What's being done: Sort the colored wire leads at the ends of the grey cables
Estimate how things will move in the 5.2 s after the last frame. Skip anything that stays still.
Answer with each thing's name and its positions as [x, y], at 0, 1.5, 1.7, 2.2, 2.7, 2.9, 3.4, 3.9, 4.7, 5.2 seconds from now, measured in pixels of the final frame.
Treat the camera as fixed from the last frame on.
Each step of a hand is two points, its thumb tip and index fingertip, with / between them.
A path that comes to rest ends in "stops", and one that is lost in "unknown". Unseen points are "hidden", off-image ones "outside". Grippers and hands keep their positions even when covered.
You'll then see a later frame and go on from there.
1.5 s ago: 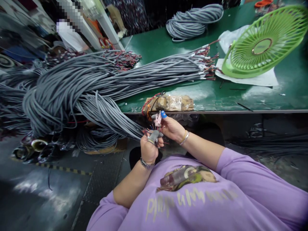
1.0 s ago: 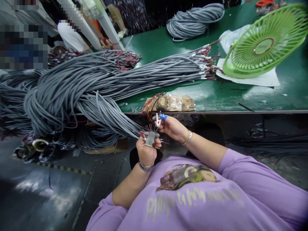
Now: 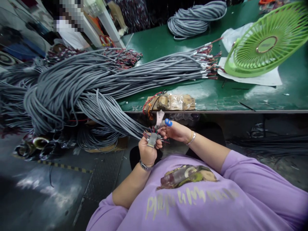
left hand: [154, 134]/[156, 138] [156, 132]/[159, 135] [156, 131]/[159, 133] [158, 130]/[159, 133] [156, 132]/[159, 135] [158, 130]/[161, 133] [159, 129]/[162, 133] [158, 136]/[161, 139] [159, 142]/[161, 140] [163, 153]/[164, 149]
right hand: [164, 121]/[160, 128] [162, 115]/[160, 123] [163, 112]/[161, 122] [164, 107]/[157, 119] [161, 111]/[157, 118] [164, 110]/[158, 120] [163, 107]/[157, 118] [171, 111]/[163, 121] [183, 133]/[183, 135] [186, 132]/[187, 133]

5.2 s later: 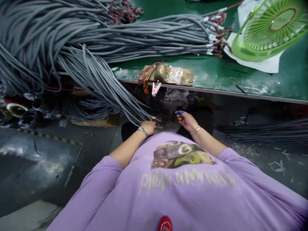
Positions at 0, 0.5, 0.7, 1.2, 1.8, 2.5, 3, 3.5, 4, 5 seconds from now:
bunch of grey cables with colored leads: [100, 81] [103, 80] [100, 79] [100, 79] [101, 80] [100, 78] [100, 78] [99, 78] [100, 78] [97, 74]
left hand: [153, 130]/[155, 127] [149, 114]/[151, 119] [147, 116]/[147, 123] [149, 118]/[150, 126] [151, 119]/[151, 127] [149, 116]/[148, 122] [151, 115]/[149, 121] [151, 116]/[150, 121] [152, 117]/[151, 123] [150, 102]/[151, 107]
right hand: [178, 112]/[179, 113] [177, 113]/[176, 114] [175, 114]/[174, 115] [154, 111]/[156, 113] [148, 114]/[153, 115] [151, 112]/[154, 113] [153, 114]/[155, 113] [164, 99]/[167, 101] [150, 112]/[154, 113] [158, 82]/[153, 93]

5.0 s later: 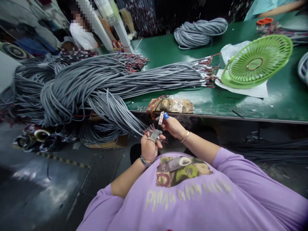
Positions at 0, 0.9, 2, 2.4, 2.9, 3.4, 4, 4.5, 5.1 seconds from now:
left hand: [158, 131]/[159, 134] [160, 131]/[161, 135] [160, 129]/[161, 133] [155, 136]/[157, 141] [157, 137]/[157, 129] [165, 142]/[163, 142] [161, 138]/[162, 142] [157, 135]/[157, 137] [154, 134]/[155, 136]
right hand: [163, 112]/[159, 121] [165, 110]/[160, 118] [165, 108]/[159, 117] [172, 112]/[164, 122] [170, 123]/[169, 125] [162, 138]/[164, 137] [160, 135]/[164, 135] [160, 137]/[164, 136] [158, 143]/[162, 141]

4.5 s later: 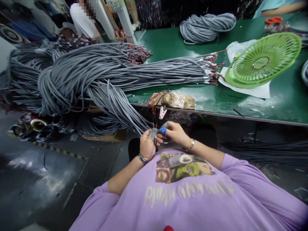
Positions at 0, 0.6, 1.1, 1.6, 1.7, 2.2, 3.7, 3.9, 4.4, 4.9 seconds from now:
left hand: [157, 129]/[157, 131] [154, 128]/[155, 130] [157, 131]/[157, 134] [160, 135]/[160, 140] [160, 135]/[159, 139] [159, 130]/[157, 133] [162, 126]/[160, 131] [162, 126]/[160, 131] [160, 124]/[160, 127] [161, 123]/[161, 127]
right hand: [160, 131]/[163, 130] [158, 137]/[162, 136] [165, 130]/[167, 131] [163, 131]/[166, 133] [164, 130]/[166, 131] [169, 110]/[166, 120] [168, 105]/[159, 114] [164, 109]/[161, 114] [166, 104]/[159, 114] [167, 102]/[160, 113]

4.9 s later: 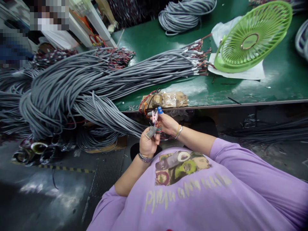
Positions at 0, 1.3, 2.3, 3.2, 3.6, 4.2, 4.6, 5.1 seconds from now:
left hand: [155, 128]/[156, 131] [155, 128]/[156, 132] [152, 129]/[153, 131] [156, 132]/[157, 135] [167, 137]/[164, 142] [166, 139]/[164, 143] [157, 135]/[159, 138] [155, 135]/[157, 137]
right hand: [158, 104]/[153, 116] [157, 107]/[153, 118] [157, 110]/[154, 117] [156, 125]/[158, 128] [159, 133]/[162, 133] [159, 135]/[162, 134] [155, 133]/[159, 132] [153, 134]/[157, 132]

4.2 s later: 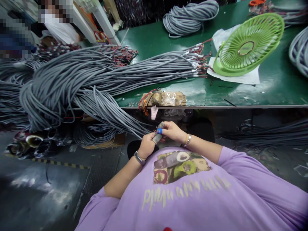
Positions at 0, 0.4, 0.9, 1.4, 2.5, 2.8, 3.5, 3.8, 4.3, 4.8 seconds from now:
left hand: [163, 135]/[161, 140] [155, 131]/[156, 134] [153, 131]/[154, 134] [156, 132]/[158, 136] [152, 132]/[155, 137] [148, 132]/[150, 135] [154, 125]/[155, 128] [154, 126]/[155, 129] [151, 125]/[154, 128] [152, 124]/[154, 127]
right hand: [156, 131]/[160, 131] [153, 129]/[156, 129] [151, 130]/[155, 129] [152, 130]/[155, 130] [151, 129]/[154, 130] [158, 119]/[158, 124] [156, 103]/[153, 114] [159, 102]/[151, 113] [156, 107]/[153, 115] [158, 103]/[151, 112]

